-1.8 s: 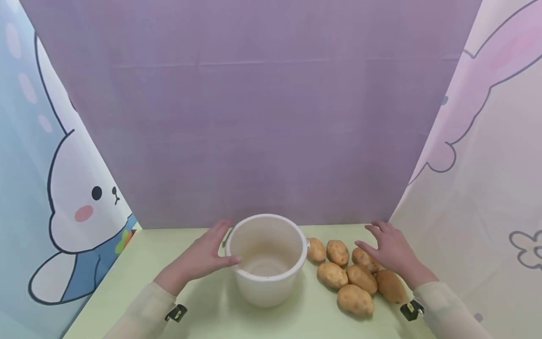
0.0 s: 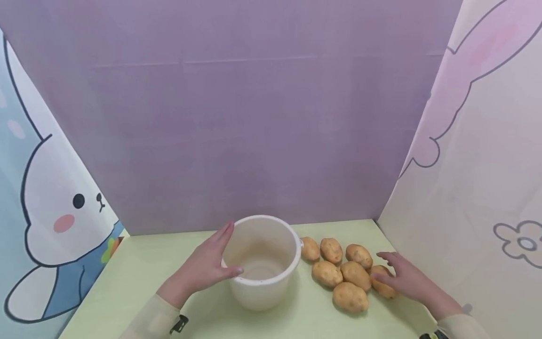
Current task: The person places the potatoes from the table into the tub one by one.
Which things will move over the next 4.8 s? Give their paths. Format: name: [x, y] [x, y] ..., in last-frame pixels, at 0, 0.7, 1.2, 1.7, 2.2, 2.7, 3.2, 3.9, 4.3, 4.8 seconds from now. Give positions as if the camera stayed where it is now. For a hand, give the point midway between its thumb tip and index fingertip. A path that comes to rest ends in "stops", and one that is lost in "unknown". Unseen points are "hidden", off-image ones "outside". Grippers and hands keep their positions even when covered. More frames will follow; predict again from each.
light brown potato: [383, 282] [381, 279] [382, 278] [385, 268] [378, 253] [366, 243] [350, 233] [327, 224] [320, 223] [305, 222]
right hand: [374, 265] [374, 277] [374, 277] [375, 264] [369, 249] [358, 240] [341, 232] [318, 224] [310, 222] [294, 223]

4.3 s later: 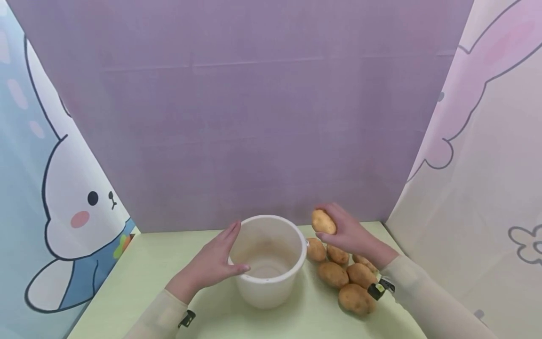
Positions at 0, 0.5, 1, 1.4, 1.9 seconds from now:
light brown potato: [324, 223] [308, 222] [289, 223] [276, 225] [264, 231]
right hand: [314, 222] [298, 223] [279, 226] [267, 227] [255, 233]

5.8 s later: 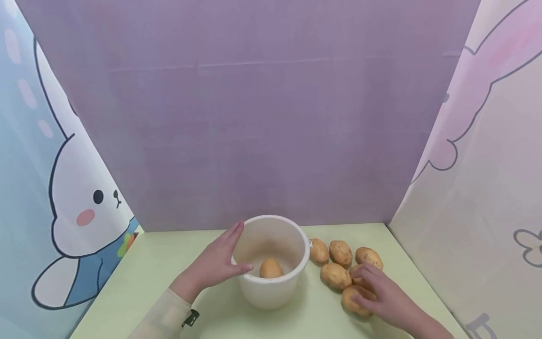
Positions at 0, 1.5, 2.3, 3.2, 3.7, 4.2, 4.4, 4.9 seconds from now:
light brown potato: [358, 301] [357, 302] [355, 298] [345, 272] [332, 252] [319, 242] [313, 239] [299, 233]
right hand: [348, 290] [349, 304] [348, 299] [338, 271] [326, 253] [311, 244] [305, 242] [290, 235]

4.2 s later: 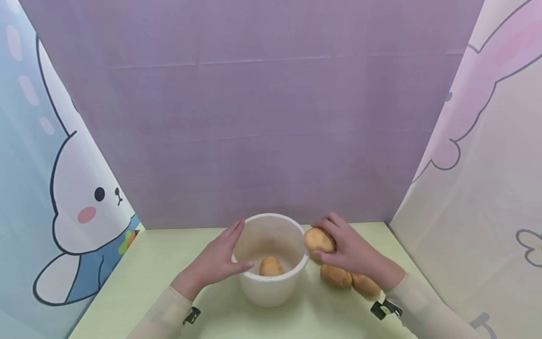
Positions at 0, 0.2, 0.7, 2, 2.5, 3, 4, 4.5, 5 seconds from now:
light brown potato: [319, 241] [314, 238] [299, 232] [279, 226] [277, 227] [273, 255] stops
right hand: [311, 243] [305, 240] [290, 234] [272, 229] [269, 229] [271, 229] [325, 240] [345, 256] [352, 269]

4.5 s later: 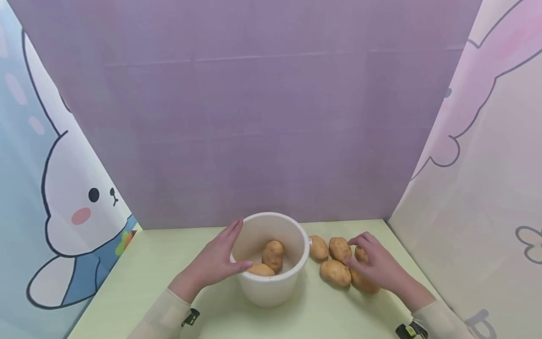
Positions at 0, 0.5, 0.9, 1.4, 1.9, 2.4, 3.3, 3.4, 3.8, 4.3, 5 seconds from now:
light brown potato: [364, 280] [364, 280] [364, 280] [363, 276] [363, 276] [364, 278] [367, 265] [367, 263] [365, 258] [359, 252] [343, 238]
right hand: [345, 254] [352, 267] [355, 272] [355, 273] [355, 276] [357, 275] [359, 262] [358, 261] [357, 257] [352, 250] [336, 238]

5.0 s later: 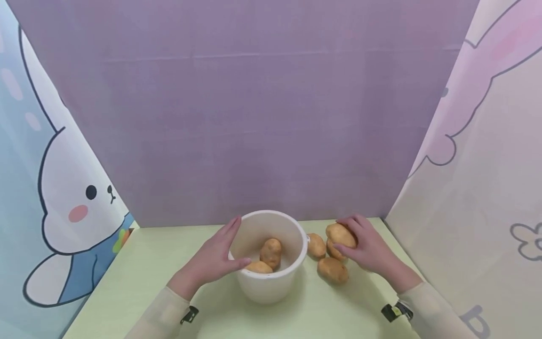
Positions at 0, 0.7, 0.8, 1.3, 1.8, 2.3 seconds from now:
light brown potato: [341, 235] [325, 225] [323, 225] [309, 222] [294, 223] [287, 226]
right hand: [334, 235] [318, 227] [315, 227] [300, 223] [286, 225] [278, 228]

